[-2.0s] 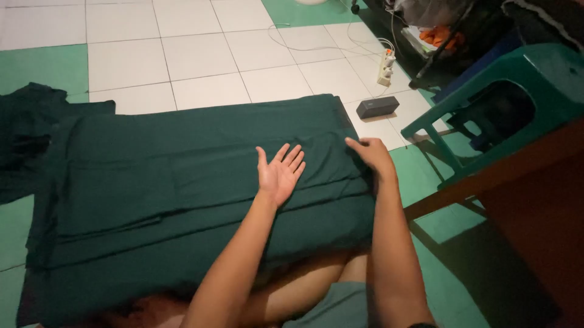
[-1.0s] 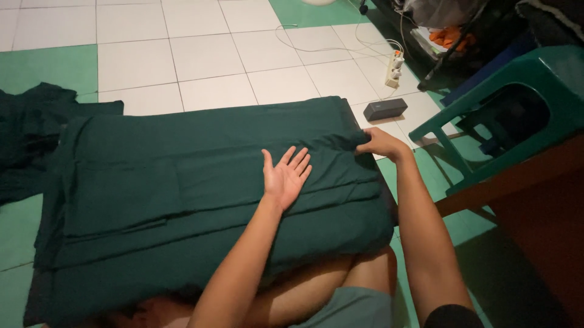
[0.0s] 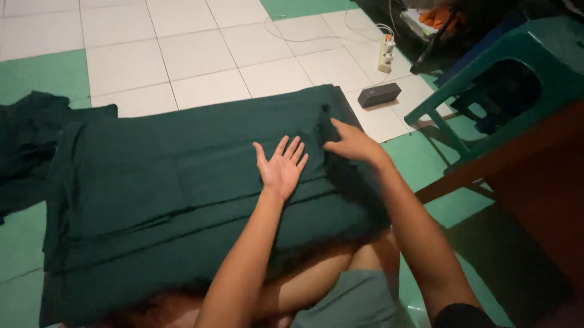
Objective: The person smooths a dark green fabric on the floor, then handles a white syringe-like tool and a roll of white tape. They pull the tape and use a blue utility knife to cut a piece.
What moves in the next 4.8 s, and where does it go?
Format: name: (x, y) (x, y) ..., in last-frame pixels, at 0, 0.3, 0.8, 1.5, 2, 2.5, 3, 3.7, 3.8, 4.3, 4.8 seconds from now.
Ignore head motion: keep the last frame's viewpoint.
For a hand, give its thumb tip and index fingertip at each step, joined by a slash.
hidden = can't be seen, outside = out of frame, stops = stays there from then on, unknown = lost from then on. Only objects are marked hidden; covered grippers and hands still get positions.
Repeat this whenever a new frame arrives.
folded dark green garment: (214, 185) (203, 187) (203, 184) (200, 192) (196, 186) stops
syringe with white tape roll: hidden hidden hidden hidden hidden hidden hidden hidden hidden (398, 197) (327, 172)
left hand: (252, 142)/(287, 136) (262, 138)/(288, 135) (297, 152)/(282, 134) (300, 192)/(286, 141) (298, 196)/(281, 140) (298, 199)/(280, 139) (297, 199)/(281, 140) (298, 177)/(285, 160) (304, 182)/(285, 159) (317, 214)/(314, 189) (326, 236)/(322, 204)
right hand: (320, 146)/(327, 118) (305, 137)/(312, 109) (318, 147)/(318, 138) (301, 190)/(306, 154) (286, 153)/(286, 130) (303, 186)/(304, 143) (354, 207)/(365, 167) (390, 267)/(392, 259) (396, 259)/(397, 254) (403, 216)/(412, 200) (338, 178)/(332, 154)

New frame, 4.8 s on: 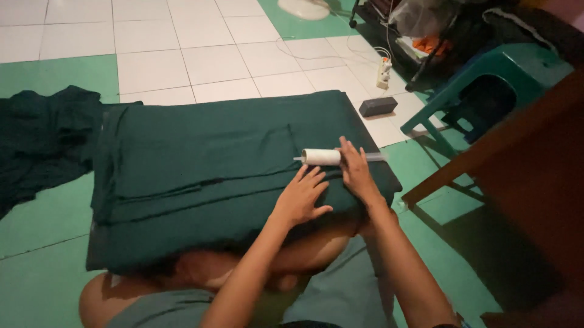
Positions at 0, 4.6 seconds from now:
syringe with white tape roll: (332, 158) (317, 125)
left hand: (331, 211)/(328, 183) (135, 280)/(140, 292)
right hand: (342, 163)/(336, 141) (331, 134)/(329, 121)

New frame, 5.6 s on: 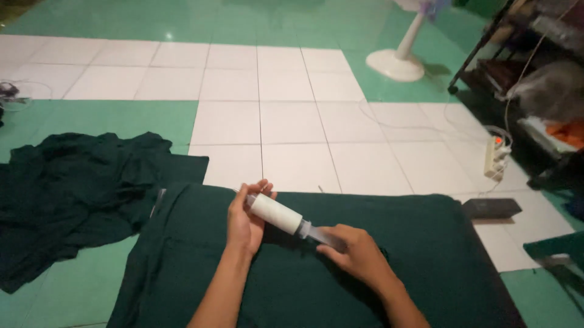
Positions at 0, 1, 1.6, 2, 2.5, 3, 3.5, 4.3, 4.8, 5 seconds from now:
syringe with white tape roll: (284, 220) (274, 237) (271, 237) (276, 241) (262, 232) (266, 242) (269, 242) (269, 242) (265, 239) (264, 239)
left hand: (244, 185)/(259, 187) (225, 200)/(237, 210) (223, 200)/(234, 211) (234, 201)/(243, 214) (236, 188)/(239, 190) (250, 195)/(255, 197) (255, 186)/(276, 191) (259, 189)/(274, 194) (252, 185)/(263, 189) (253, 185)/(263, 189)
right hand: (320, 249)/(317, 233) (318, 247)/(306, 249) (314, 253)/(301, 253) (311, 254)/(299, 254) (294, 288)/(277, 242) outside/(271, 253) outside/(260, 262) (265, 326)/(265, 266) (263, 318)/(261, 262) (262, 319)/(260, 265)

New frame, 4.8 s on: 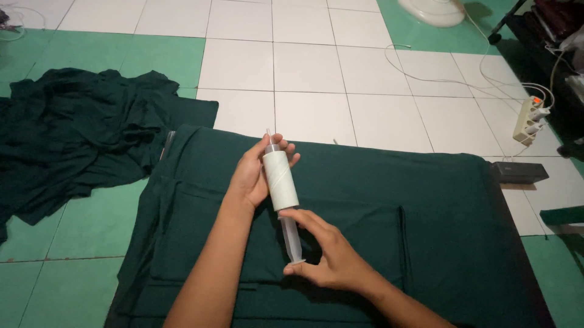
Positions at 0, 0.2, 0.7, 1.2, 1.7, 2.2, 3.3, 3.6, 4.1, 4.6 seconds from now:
syringe with white tape roll: (283, 191) (283, 191) (294, 185) (289, 194) (289, 194) (279, 184) (282, 188) (285, 192) (292, 190) (294, 192)
left hand: (269, 134)/(281, 138) (271, 133)/(282, 138) (271, 137)/(284, 140) (281, 144)/(291, 149) (283, 141)/(293, 147) (260, 131)/(270, 136) (270, 133)/(291, 134) (276, 137)/(288, 142) (284, 138)/(301, 146) (281, 140)/(299, 146)
right hand: (281, 270)/(280, 215) (280, 271)/(278, 217) (288, 251)/(297, 203) (286, 275)/(281, 213) (280, 268)/(276, 236) (284, 257)/(291, 207) (282, 264)/(283, 216) (280, 258)/(281, 219) (289, 249)/(293, 228) (294, 247)/(297, 229)

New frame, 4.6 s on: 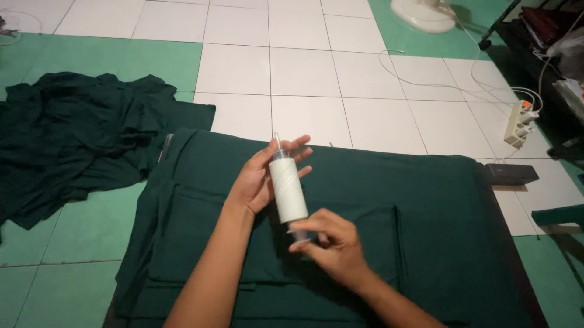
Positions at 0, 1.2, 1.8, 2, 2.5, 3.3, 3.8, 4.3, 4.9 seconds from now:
syringe with white tape roll: (289, 191) (340, 159) (345, 158) (320, 174) (329, 164) (324, 172) (332, 167) (317, 276) (374, 249)
left hand: (275, 140)/(294, 146) (334, 207)/(329, 170) (335, 180)/(321, 151) (316, 162)/(300, 130) (315, 159)/(300, 157) (283, 176)/(286, 167) (296, 183)/(287, 182) (278, 275)/(275, 233) (261, 295)/(241, 252)
right hand: (289, 245)/(292, 228) (331, 194)/(372, 153) (349, 187)/(359, 155) (340, 195)/(335, 165) (352, 187)/(390, 149) (354, 176)/(357, 162) (374, 174)/(391, 144) (351, 310)/(364, 297) (380, 300)/(398, 292)

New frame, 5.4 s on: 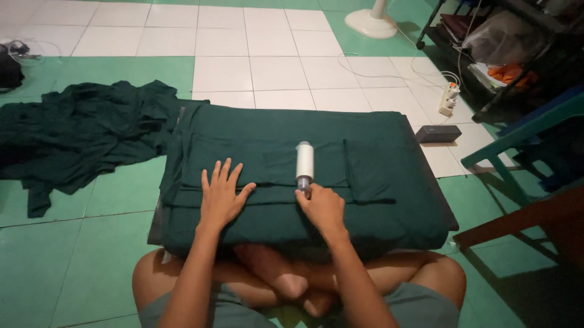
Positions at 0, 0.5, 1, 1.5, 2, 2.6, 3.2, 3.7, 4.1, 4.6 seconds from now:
syringe with white tape roll: (305, 163) (317, 162) (296, 161) (315, 161) (309, 170) (269, 161) (252, 147) (246, 143) (246, 129) (239, 140)
left hand: (255, 184)/(240, 167) (254, 184)/(239, 167) (248, 180)/(239, 167) (250, 184)/(239, 168) (244, 180)/(240, 167) (241, 181)/(227, 161) (210, 157)/(197, 152) (200, 151)/(192, 136) stops
right hand: (295, 193)/(311, 203) (328, 192)/(337, 200) (294, 195)/(304, 203) (338, 185)/(332, 190) (316, 198)/(324, 203) (286, 185)/(291, 183) (277, 148)/(274, 148) (268, 146)/(265, 146) (267, 137)/(266, 135) (265, 144)/(262, 143)

